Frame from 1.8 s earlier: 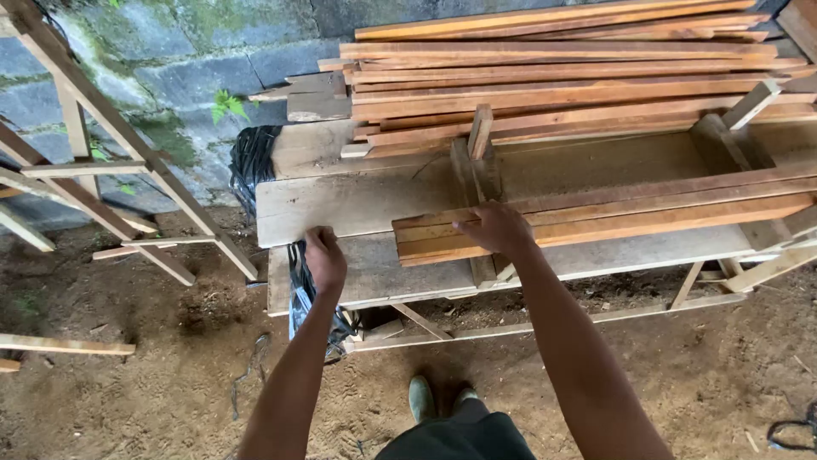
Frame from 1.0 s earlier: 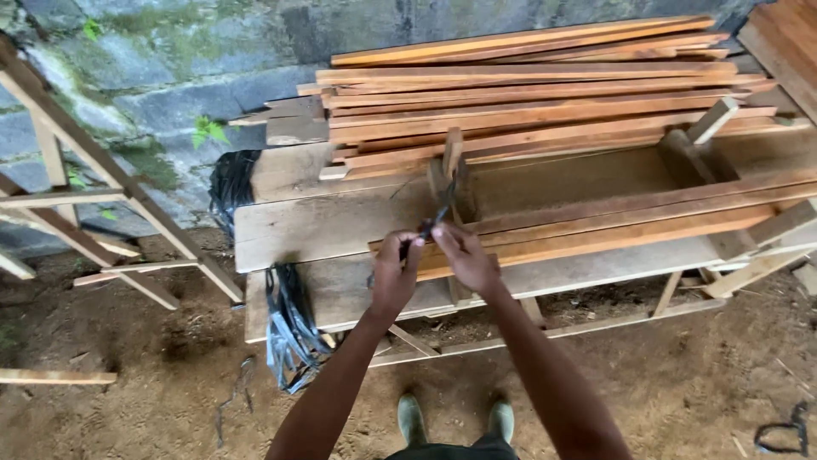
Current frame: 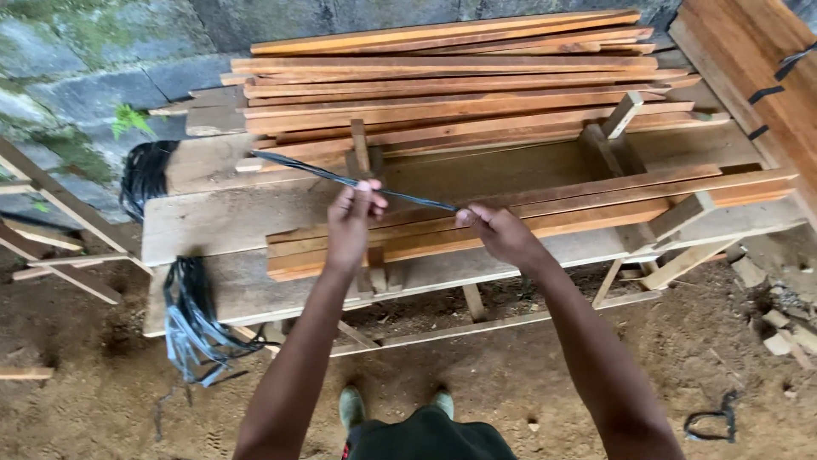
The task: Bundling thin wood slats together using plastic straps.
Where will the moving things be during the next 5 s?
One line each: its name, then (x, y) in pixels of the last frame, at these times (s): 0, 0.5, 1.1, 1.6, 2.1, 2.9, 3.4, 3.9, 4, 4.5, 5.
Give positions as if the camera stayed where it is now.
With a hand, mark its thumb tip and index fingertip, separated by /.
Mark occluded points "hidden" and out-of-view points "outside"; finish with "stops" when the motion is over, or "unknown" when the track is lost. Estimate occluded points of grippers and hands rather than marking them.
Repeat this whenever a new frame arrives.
black plastic strap: (415, 199) (437, 174) (433, 126) (425, 126) (469, 121) (479, 153) (459, 183) (457, 197) (460, 192) (444, 248) (470, 201)
left hand: (363, 183)/(379, 185) (330, 166)/(346, 165) (349, 115)/(362, 117) (430, 125)/(436, 125) (408, 133)/(412, 133) (460, 258)/(465, 261) (441, 266)/(438, 262) (443, 259)/(446, 252) (441, 262)/(449, 250) (441, 278)/(448, 259) (446, 269)/(449, 257)
right hand: (461, 220)/(469, 239) (533, 186)/(535, 202) (552, 146)/(558, 156) (456, 155)/(459, 132) (492, 120)/(489, 115) (484, 152)/(480, 153) (468, 183)/(463, 187) (458, 195)/(461, 201) (463, 194)/(465, 198) (465, 200)/(469, 205) (478, 220)/(473, 208)

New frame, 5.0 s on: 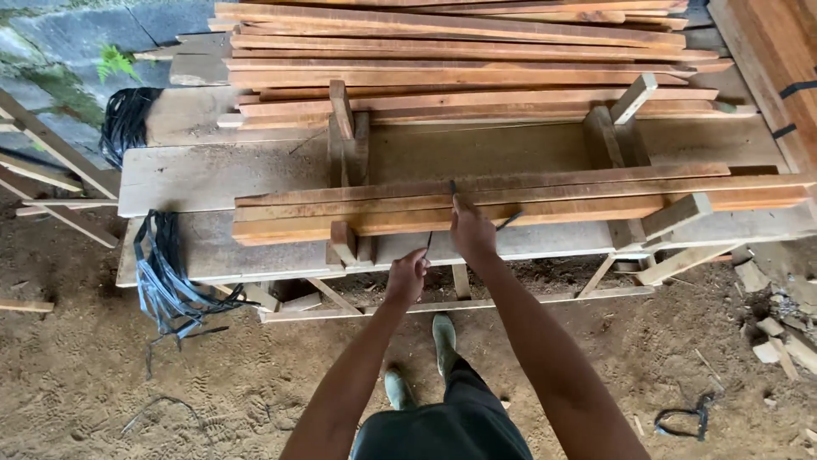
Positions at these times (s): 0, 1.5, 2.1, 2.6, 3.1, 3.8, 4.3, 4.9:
black plastic strap: (451, 192) (404, 227) (404, 244) (406, 214) (401, 204) (397, 189) stops
left hand: (422, 260)/(427, 247) (402, 264)/(406, 262) (404, 292)/(406, 285) (402, 221)/(405, 229) (398, 167)/(398, 172) stops
right hand: (454, 214)/(452, 199) (417, 263)/(405, 255) (404, 227)/(392, 214) (414, 198)/(403, 197) (396, 144)/(394, 156) (407, 160)/(403, 163) (406, 161)/(407, 162) (409, 157)/(409, 156)

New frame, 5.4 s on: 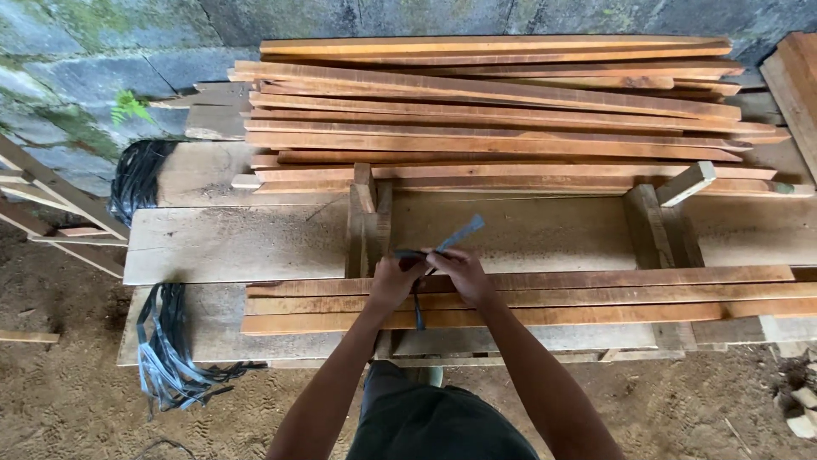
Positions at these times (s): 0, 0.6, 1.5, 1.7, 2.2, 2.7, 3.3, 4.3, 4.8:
left hand: (427, 264)/(423, 269) (421, 260)/(428, 272) (413, 249)/(409, 250) (414, 250)/(411, 251) (418, 256)/(415, 253) (415, 254)/(417, 251) (422, 254)/(415, 255) stops
right hand: (432, 254)/(426, 258) (429, 261)/(430, 269) (424, 260)/(416, 260) (426, 259)/(422, 256) (426, 244)/(450, 244) (430, 243)/(433, 237) (429, 247)/(427, 243) (426, 256)/(424, 253) (428, 250)/(427, 254)

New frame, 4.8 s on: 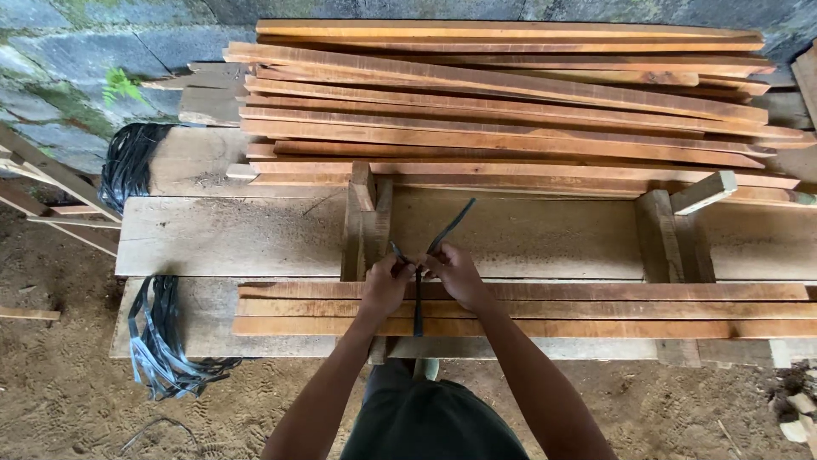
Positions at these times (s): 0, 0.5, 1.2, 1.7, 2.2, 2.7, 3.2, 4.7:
left hand: (414, 263)/(410, 264) (408, 262)/(408, 265) (411, 261)/(404, 264) (413, 272)/(408, 270) (411, 257)/(409, 266) (410, 269)/(415, 283) (405, 295)/(416, 297) (407, 276)/(417, 286)
right hand: (424, 256)/(423, 260) (425, 256)/(423, 261) (419, 260)/(422, 266) (426, 255)/(427, 260) (424, 254)/(428, 260) (420, 255)/(428, 264) (423, 254)/(433, 253) (415, 231)/(420, 239)

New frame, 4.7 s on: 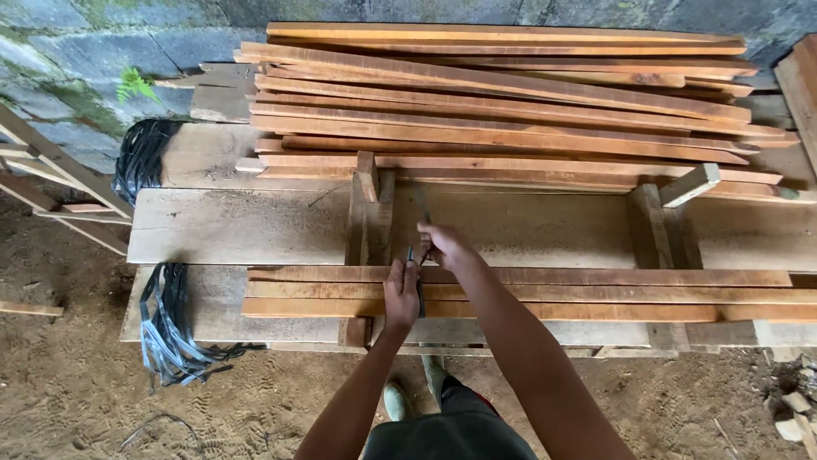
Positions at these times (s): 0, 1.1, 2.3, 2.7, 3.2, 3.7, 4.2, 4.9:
black plastic strap: (420, 270) (423, 289) (419, 280) (414, 286) (420, 287) (421, 289) (419, 293) (423, 282)
left hand: (407, 263)/(416, 273) (413, 251)/(422, 267) (403, 266)/(414, 275) (392, 266)/(405, 277) (404, 271)/(412, 286) (409, 278)/(421, 274) (401, 268)/(412, 281) (419, 277)/(427, 287)
right hand: (414, 223)/(420, 232) (417, 235)/(421, 244) (415, 228)/(415, 241) (425, 232)/(420, 242) (422, 229)/(424, 236) (412, 234)/(414, 244) (436, 237)/(443, 238) (405, 230)/(407, 244)

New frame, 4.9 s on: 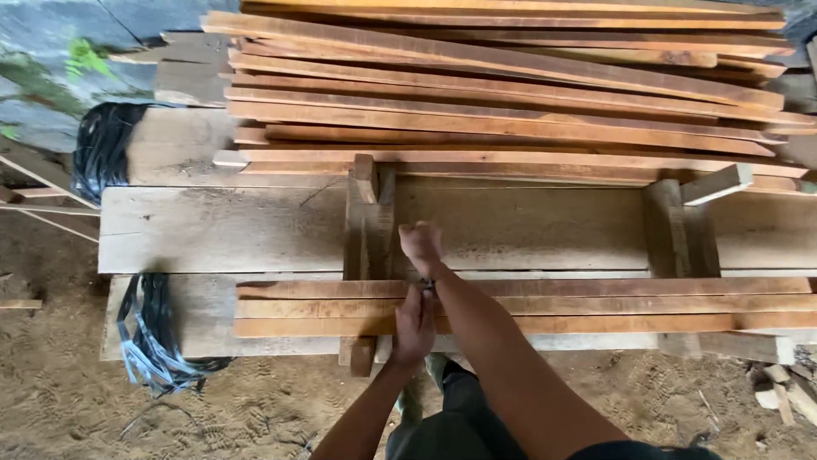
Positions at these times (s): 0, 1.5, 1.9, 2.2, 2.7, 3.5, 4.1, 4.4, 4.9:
black plastic strap: (429, 289) (419, 303) (422, 300) (422, 291) (424, 298) (425, 294) (426, 305) stops
left hand: (427, 291)/(436, 302) (406, 275)/(412, 290) (409, 282)/(421, 288) (414, 285)/(427, 293) (401, 279)/(411, 295) (412, 283)/(424, 288) (409, 289)/(420, 302) stops

